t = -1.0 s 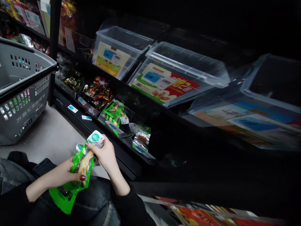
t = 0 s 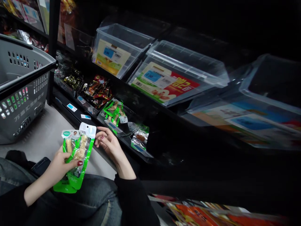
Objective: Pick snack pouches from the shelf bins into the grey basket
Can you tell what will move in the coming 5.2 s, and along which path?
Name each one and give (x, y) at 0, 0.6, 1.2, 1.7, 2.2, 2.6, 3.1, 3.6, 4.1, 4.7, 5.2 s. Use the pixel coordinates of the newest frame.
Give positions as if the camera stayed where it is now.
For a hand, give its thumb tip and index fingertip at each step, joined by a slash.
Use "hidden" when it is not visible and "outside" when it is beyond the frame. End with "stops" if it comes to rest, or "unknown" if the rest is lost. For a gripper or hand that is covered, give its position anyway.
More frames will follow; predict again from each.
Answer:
bunch of green snack pouches: (69, 163) (71, 164) (68, 161) (70, 160) (63, 154) (63, 156) (64, 165) (70, 160) (67, 175) stops
green snack pouch: hidden hidden hidden (116, 108) (115, 115) (75, 144) (80, 155) (83, 150) (82, 157) (83, 155) (90, 162)
left hand: (82, 161)/(80, 163) (81, 170)/(81, 151) (73, 155)/(73, 146) (74, 155)/(73, 133) (73, 147)/(73, 150) (74, 148)/(75, 146) (81, 163)/(80, 163) (82, 168)/(81, 156) (83, 168)/(87, 165) (83, 169)/(86, 165) unknown
right hand: (98, 138)/(98, 129) (80, 148)/(83, 156) (87, 124)/(88, 131) (112, 110)/(115, 110) (120, 116)/(118, 120) (81, 152)/(82, 157) (84, 146)/(87, 145) (82, 146)/(87, 152) (93, 139)/(94, 143) (86, 144)/(86, 146) (89, 140)/(85, 148)

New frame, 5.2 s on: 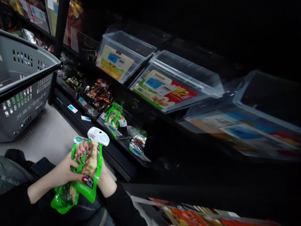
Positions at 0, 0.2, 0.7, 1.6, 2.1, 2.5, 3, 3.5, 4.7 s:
bunch of green snack pouches: (69, 175) (69, 175) (69, 163) (69, 163) (71, 160) (71, 167) (70, 177) (69, 177) hidden
green snack pouch: (92, 163) (92, 156) (93, 159) hidden hidden hidden hidden hidden hidden
green snack pouch: hidden hidden hidden hidden hidden (96, 137) (89, 153) (89, 153) (86, 155)
right hand: (91, 141)/(86, 149) (100, 138)/(90, 140) (94, 144)/(97, 140) (112, 116)/(112, 117) unknown

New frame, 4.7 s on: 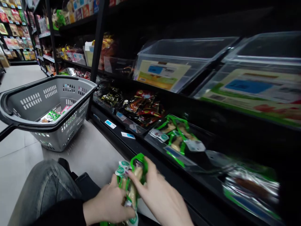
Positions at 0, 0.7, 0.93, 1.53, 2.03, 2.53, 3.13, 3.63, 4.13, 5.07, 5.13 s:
bunch of green snack pouches: hidden (114, 195) (114, 201) (121, 215) (117, 201) (114, 187) (109, 189) (109, 185) (111, 177) (116, 190) (114, 188)
green snack pouch: (135, 185) (142, 182) (138, 182) (136, 186) (133, 183) (113, 177) (115, 187) (126, 179) (143, 181) hidden hidden
right hand: (131, 168)/(143, 156) (153, 177)/(149, 160) (155, 171)/(152, 155) (161, 163)/(159, 157) (144, 171)/(144, 160) (131, 196)/(124, 200) (127, 172)/(128, 169) (133, 167)/(131, 165) (146, 163)/(146, 168) (130, 168)/(125, 166) (131, 169)/(127, 169)

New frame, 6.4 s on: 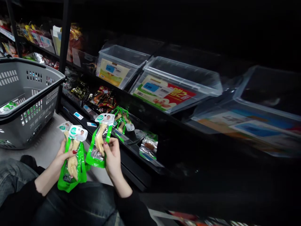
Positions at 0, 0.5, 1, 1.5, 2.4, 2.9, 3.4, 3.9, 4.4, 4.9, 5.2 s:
bunch of green snack pouches: (71, 159) (74, 158) (74, 160) (75, 160) (80, 160) (79, 163) (80, 163) (80, 165) (78, 164) (81, 168) (81, 169)
left hand: (77, 151)/(70, 136) (76, 156)/(75, 138) (74, 154)/(77, 143) (76, 147)/(74, 141) (78, 155)/(79, 148) (79, 157)/(80, 156) (82, 161)/(83, 153) (88, 170)/(85, 151) (82, 155)/(81, 149) (79, 162)/(81, 152) (82, 165)/(84, 157)
right hand: (103, 142)/(105, 144) (95, 148)/(94, 147) (89, 150)/(87, 150) (77, 160)/(82, 153) (95, 146)/(95, 148) (91, 148)/(91, 151) (93, 148)/(92, 145) (83, 150)/(87, 156) (102, 141)/(105, 145) (95, 144)/(98, 149) (90, 148)/(92, 153)

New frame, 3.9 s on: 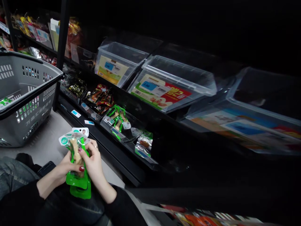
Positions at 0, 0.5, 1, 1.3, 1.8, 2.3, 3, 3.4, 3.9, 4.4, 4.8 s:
bunch of green snack pouches: (78, 162) (75, 161) (78, 165) (78, 167) (77, 167) (76, 166) (73, 150) (78, 155) (76, 156) (75, 157) (73, 157)
left hand: (85, 167)/(82, 148) (79, 153)/(78, 146) (76, 159)/(78, 150) (79, 162)/(81, 155) (79, 162)/(79, 151) (77, 162)/(79, 156) (69, 142)/(75, 140) (73, 147)/(77, 151) (78, 148)/(79, 154) (75, 149)/(79, 147) (73, 155)/(79, 155)
right hand: (81, 148)/(84, 153) (100, 138)/(102, 143) (92, 142)/(95, 146) (88, 145)/(89, 150) (87, 145)/(83, 149) (89, 145)/(86, 145) (84, 151)/(88, 152) (100, 139)/(103, 137) (73, 165)/(79, 144) (78, 154)/(80, 139) (76, 156)/(85, 139)

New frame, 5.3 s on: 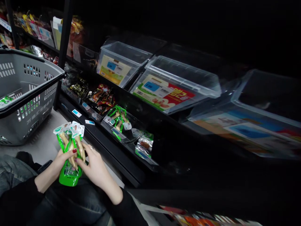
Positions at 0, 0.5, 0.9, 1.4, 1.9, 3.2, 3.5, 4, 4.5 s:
bunch of green snack pouches: (71, 154) (70, 154) (70, 154) (74, 157) (73, 155) (76, 156) (76, 159) (76, 160) (74, 158)
right hand: (78, 159)/(79, 142) (97, 144)/(95, 142) (95, 144)/(95, 139) (85, 148)/(82, 150) (81, 153)/(83, 153) unknown

